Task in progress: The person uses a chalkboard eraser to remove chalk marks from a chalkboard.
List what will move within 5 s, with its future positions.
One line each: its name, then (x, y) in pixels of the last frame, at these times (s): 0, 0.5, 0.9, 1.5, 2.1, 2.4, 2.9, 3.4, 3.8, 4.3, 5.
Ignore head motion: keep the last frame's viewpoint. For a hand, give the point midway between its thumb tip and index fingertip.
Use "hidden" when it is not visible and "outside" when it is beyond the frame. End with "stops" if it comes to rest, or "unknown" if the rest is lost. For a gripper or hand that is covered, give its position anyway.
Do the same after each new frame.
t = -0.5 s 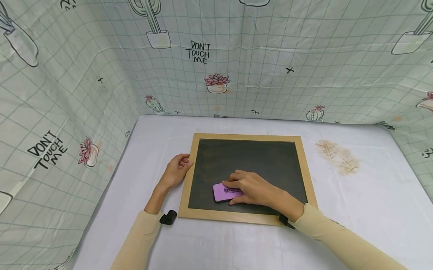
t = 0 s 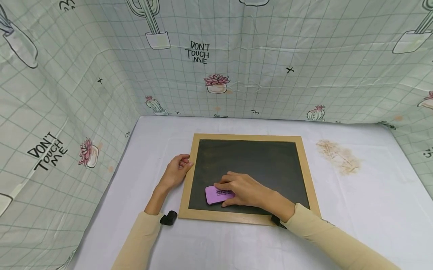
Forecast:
purple chalkboard eraser: (223, 194) (229, 194) (236, 194) (250, 192) (266, 191) (272, 190) (274, 187) (281, 178) (288, 171) (299, 163) (325, 155)
right hand: (220, 195) (227, 194) (234, 194) (248, 193) (263, 192) (269, 192) (270, 189) (278, 180) (284, 172) (295, 165) (323, 156)

